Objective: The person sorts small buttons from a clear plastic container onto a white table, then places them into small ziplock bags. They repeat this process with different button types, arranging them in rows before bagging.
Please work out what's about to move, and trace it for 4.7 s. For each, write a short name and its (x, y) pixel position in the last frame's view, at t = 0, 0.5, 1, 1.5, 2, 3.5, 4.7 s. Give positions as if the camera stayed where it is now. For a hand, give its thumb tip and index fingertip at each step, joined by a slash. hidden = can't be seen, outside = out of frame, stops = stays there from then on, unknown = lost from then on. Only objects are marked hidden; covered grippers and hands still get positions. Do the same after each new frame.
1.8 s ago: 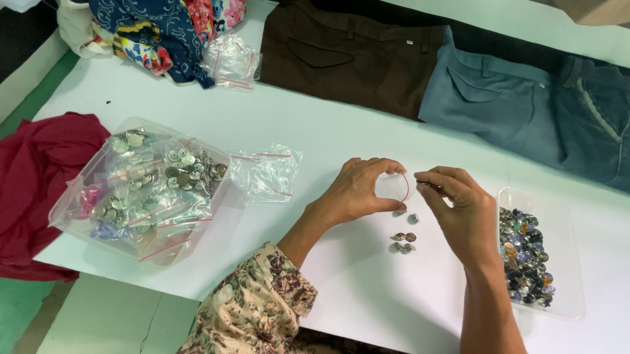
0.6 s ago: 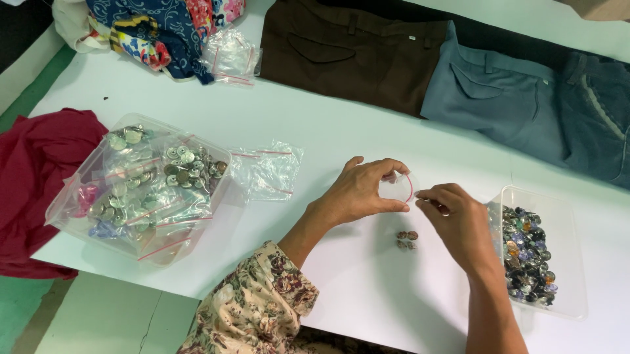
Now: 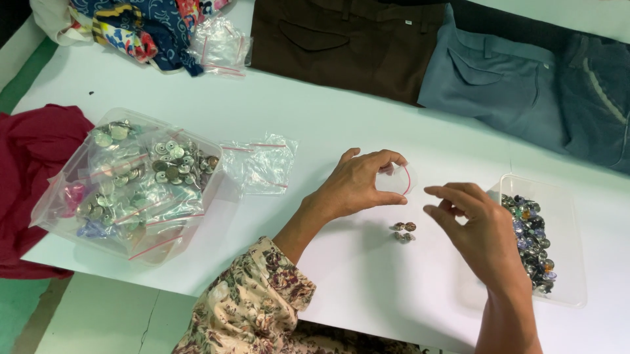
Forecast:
small clear ziplock bag with red seal: (394, 180) (394, 181) (396, 184) (397, 185) (396, 182) (413, 185) (427, 183)
small bronze metal button: (411, 226) (408, 229) (428, 217) (429, 193) hidden hidden hidden
left hand: (405, 205)/(402, 169) (405, 205)/(402, 169) (406, 208)/(406, 168) (409, 209)/(406, 169) (406, 207)/(405, 170) (427, 193)/(405, 160) (409, 198)/(411, 179)
right hand: (428, 210)/(425, 194) (411, 240)/(403, 229) (427, 224)/(425, 212) (430, 197)/(429, 189) (392, 239)/(387, 232) (409, 191)/(405, 194) (411, 194)/(408, 193)

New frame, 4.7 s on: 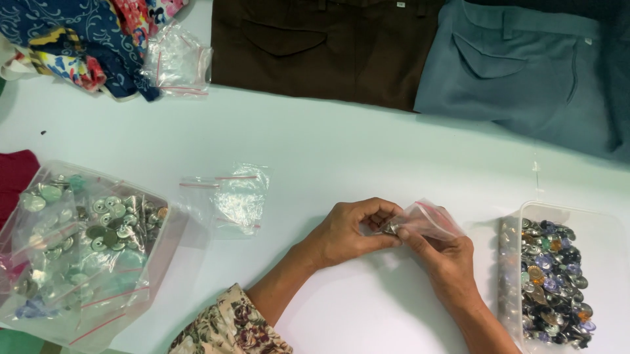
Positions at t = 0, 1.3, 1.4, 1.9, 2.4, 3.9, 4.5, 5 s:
small clear ziplock bag with red seal: (421, 222) (419, 206) (416, 206) (413, 211) (414, 207) (413, 210) (417, 217) (420, 220)
left hand: (397, 244)/(402, 218) (397, 223)/(394, 218) (395, 225)/(390, 221) (395, 221)/(388, 224) (398, 218)/(393, 225) (398, 221)/(405, 224) (405, 229)/(400, 224) (403, 227)/(402, 224)
right hand: (403, 233)/(400, 232) (410, 224)/(418, 237) (410, 225)/(410, 229) (409, 226)/(405, 222) (411, 227)/(409, 227) (406, 231)/(403, 225) stops

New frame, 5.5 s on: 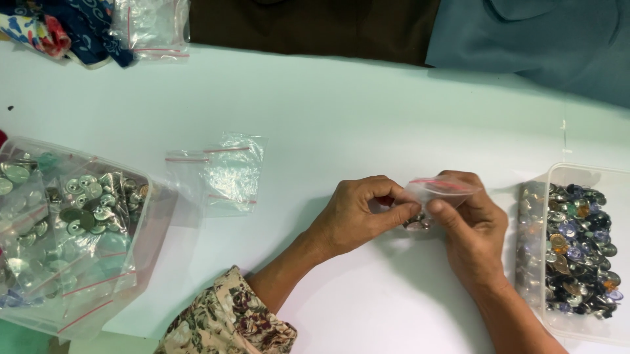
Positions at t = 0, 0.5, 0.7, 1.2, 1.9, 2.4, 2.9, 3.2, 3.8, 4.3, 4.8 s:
small clear ziplock bag with red seal: (434, 200) (439, 199) (438, 196) (429, 187) (420, 192) (425, 190) (423, 185) (431, 189) (420, 196) (415, 206) (415, 206)
left hand: (414, 211)/(409, 212) (418, 214)/(412, 217) (417, 212)/(413, 214) (414, 199)/(409, 196) (400, 178)/(407, 182) (409, 205)/(408, 195) (411, 204)/(409, 194) (418, 211)/(416, 203) (410, 205)/(412, 193) (411, 209)/(412, 202) (410, 208)/(409, 203)
right hand: (434, 205)/(435, 189) (432, 206)/(434, 192) (442, 202)/(443, 188) (412, 204)/(412, 198) (407, 211)/(408, 214) (412, 206)/(412, 215) (429, 200)/(422, 207) (432, 204)/(424, 198) (434, 208)/(438, 200) (403, 223)/(408, 212) (396, 224)/(399, 217)

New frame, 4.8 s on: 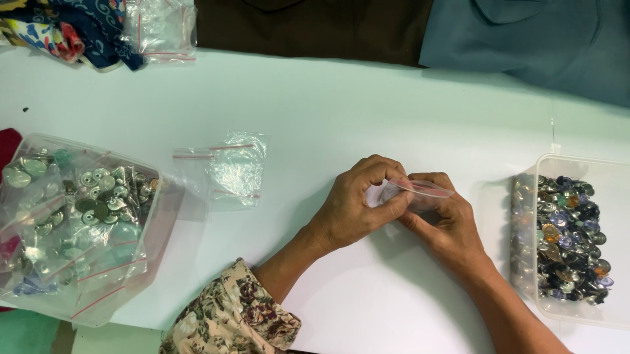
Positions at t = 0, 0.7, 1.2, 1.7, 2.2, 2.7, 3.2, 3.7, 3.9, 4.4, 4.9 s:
small clear ziplock bag with red seal: (409, 195) (410, 202) (407, 202) (410, 201) (299, 222) outside (31, 252) (59, 241) stops
left hand: (405, 197)/(404, 191) (414, 201)/(415, 195) (416, 202)/(413, 197) (411, 203)/(406, 200) (272, 227)/(274, 225) outside (21, 292)/(18, 266) (61, 288)/(56, 265) (154, 295)/(142, 278) (497, 317)/(502, 292) (513, 243)/(526, 226)
right hand: (392, 215)/(396, 208) (430, 201)/(429, 195) (430, 201)/(433, 198) (437, 203)/(440, 201) (326, 207)/(328, 207) outside (61, 249)/(52, 248) (169, 203)/(149, 190) (312, 198)/(293, 183) (608, 270)/(599, 233) (540, 282)/(548, 230)

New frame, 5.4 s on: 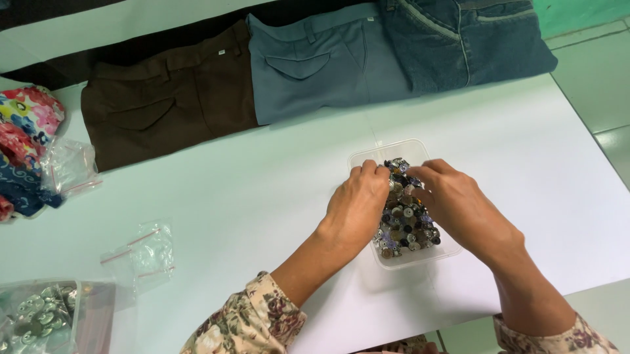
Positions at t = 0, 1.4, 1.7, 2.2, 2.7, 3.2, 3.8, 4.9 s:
left hand: (363, 195)/(375, 181) (370, 187)/(376, 180) (359, 201)/(363, 185) (274, 227)/(274, 213) (277, 230)/(275, 212) (325, 210)/(329, 202) (356, 188)/(360, 189) (275, 242)/(274, 238)
right hand: (420, 191)/(412, 173) (395, 194)/(392, 181) (374, 194)/(370, 182) (294, 215)/(287, 209) (288, 221)/(283, 211) (350, 196)/(342, 188) (387, 201)/(383, 194) (292, 236)/(289, 231)

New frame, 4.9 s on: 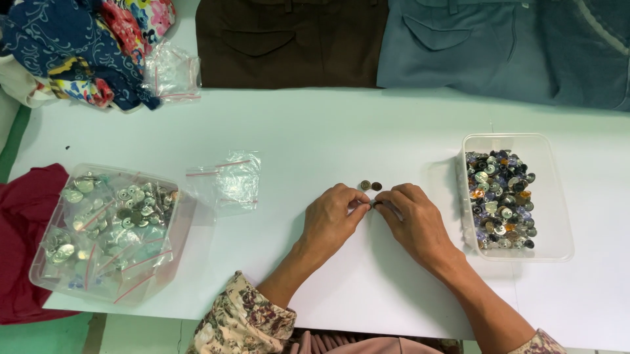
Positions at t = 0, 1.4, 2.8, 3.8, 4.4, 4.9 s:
left hand: (365, 207)/(363, 202) (481, 222)/(482, 220) (356, 232)/(356, 229) (481, 220)/(485, 219) (481, 213)/(489, 211) (390, 251)/(385, 247)
right hand: (382, 206)/(379, 200) (503, 217)/(503, 212) (382, 231)/(376, 225) (505, 223)/(506, 217) (508, 215)/(508, 211) (417, 246)/(421, 239)

